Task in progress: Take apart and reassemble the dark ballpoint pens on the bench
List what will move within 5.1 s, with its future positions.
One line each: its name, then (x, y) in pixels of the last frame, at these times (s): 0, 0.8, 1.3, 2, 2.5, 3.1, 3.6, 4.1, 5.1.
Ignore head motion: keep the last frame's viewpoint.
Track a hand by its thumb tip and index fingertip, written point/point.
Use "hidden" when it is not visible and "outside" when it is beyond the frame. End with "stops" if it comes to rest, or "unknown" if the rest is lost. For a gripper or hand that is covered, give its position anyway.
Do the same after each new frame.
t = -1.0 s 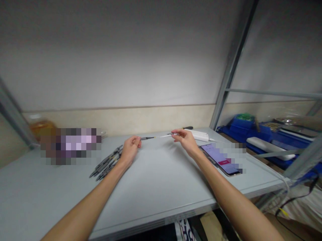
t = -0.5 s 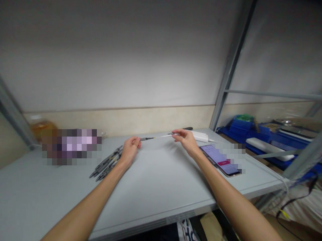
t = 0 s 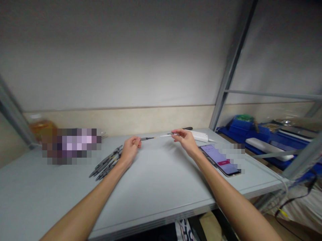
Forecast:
dark ballpoint pen: (155, 137) (159, 142) (159, 141) (159, 142) (158, 142) (160, 144) (162, 141) (182, 145) (184, 147)
left hand: (141, 137)/(141, 142) (149, 140)/(148, 141) (147, 140)/(146, 140) (147, 141)/(146, 142) (147, 140)/(146, 142) (149, 142)/(147, 143) (152, 145)/(151, 144) (157, 149)/(155, 146) (155, 154)/(156, 154)
right hand: (172, 136)/(171, 133) (167, 136)/(171, 149) (168, 136)/(170, 147) (165, 143)/(165, 142) (166, 140)/(167, 148) (165, 142)/(168, 149) (169, 136)/(171, 143) (183, 125)/(180, 132) (186, 127)/(188, 136)

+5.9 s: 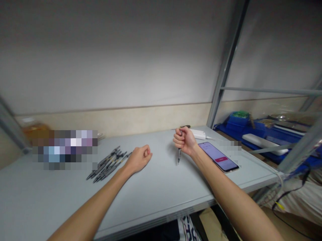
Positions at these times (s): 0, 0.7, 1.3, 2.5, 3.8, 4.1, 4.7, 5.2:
dark ballpoint pen: hidden hidden hidden hidden (154, 143) (157, 142) (158, 152) (154, 154)
left hand: (151, 154)/(150, 157) (151, 155)/(151, 157) (151, 155)/(151, 158) (133, 154)/(137, 149) (150, 146)/(150, 144) (147, 144)/(149, 144) (153, 153)/(155, 152) (150, 155)/(148, 160)
right hand: (179, 127)/(182, 134) (177, 144)/(176, 145) (186, 146)/(186, 143) (178, 144)/(175, 142) (166, 135)/(166, 143) (161, 141)/(163, 141) (158, 153)/(160, 157) (157, 152)/(157, 154)

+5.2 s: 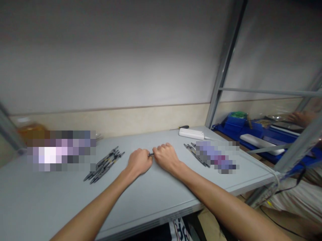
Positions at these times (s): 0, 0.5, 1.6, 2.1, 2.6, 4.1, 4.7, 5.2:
dark ballpoint pen: (152, 155) (155, 148) (154, 143) (153, 142) (154, 141) (150, 136) (153, 141) (154, 141)
left hand: (149, 156)/(146, 160) (150, 150)/(150, 150) (143, 140)/(141, 143) (143, 141)/(140, 143) (142, 140)/(140, 143) (136, 136)/(134, 144) (143, 140)/(140, 145) (144, 141)/(140, 144)
right hand: (156, 153)/(156, 154) (160, 148)/(161, 149) (158, 143)/(160, 148) (161, 142)/(161, 139) (162, 139)/(162, 139) (168, 134)/(169, 133) (162, 141)/(161, 137) (161, 138)/(161, 142)

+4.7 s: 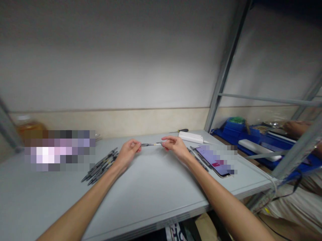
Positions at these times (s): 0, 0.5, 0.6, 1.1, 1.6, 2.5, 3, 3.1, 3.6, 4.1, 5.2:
dark ballpoint pen: (153, 144) (155, 144) (155, 145) (155, 145) (154, 144) (153, 146) (155, 146) (155, 145) (158, 147) (158, 148) (166, 141)
left hand: (143, 143)/(140, 147) (145, 144)/(140, 146) (145, 144)/(141, 146) (144, 143)/(141, 145) (144, 143)/(140, 146) (143, 144)/(139, 148) (144, 144)/(140, 148) (144, 144)/(141, 148) (148, 150)/(146, 158) (146, 150)/(148, 153) (153, 155)/(153, 154)
right hand: (162, 144)/(162, 140) (162, 141)/(161, 145) (163, 138)/(162, 148) (163, 139)/(162, 146) (161, 145)/(161, 144) (160, 146)/(160, 146) (161, 144)/(165, 151) (161, 144)/(162, 148) (159, 147)/(161, 149) (160, 148)/(163, 152) (173, 131)/(172, 133)

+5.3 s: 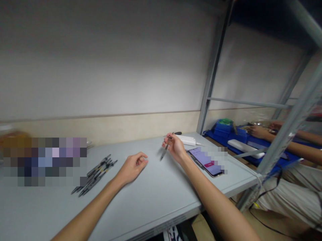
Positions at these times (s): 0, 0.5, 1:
dark ballpoint pen: (166, 148) (171, 155) (172, 152)
right hand: (170, 134)/(169, 136) (173, 135)/(174, 141) (173, 132)/(174, 140)

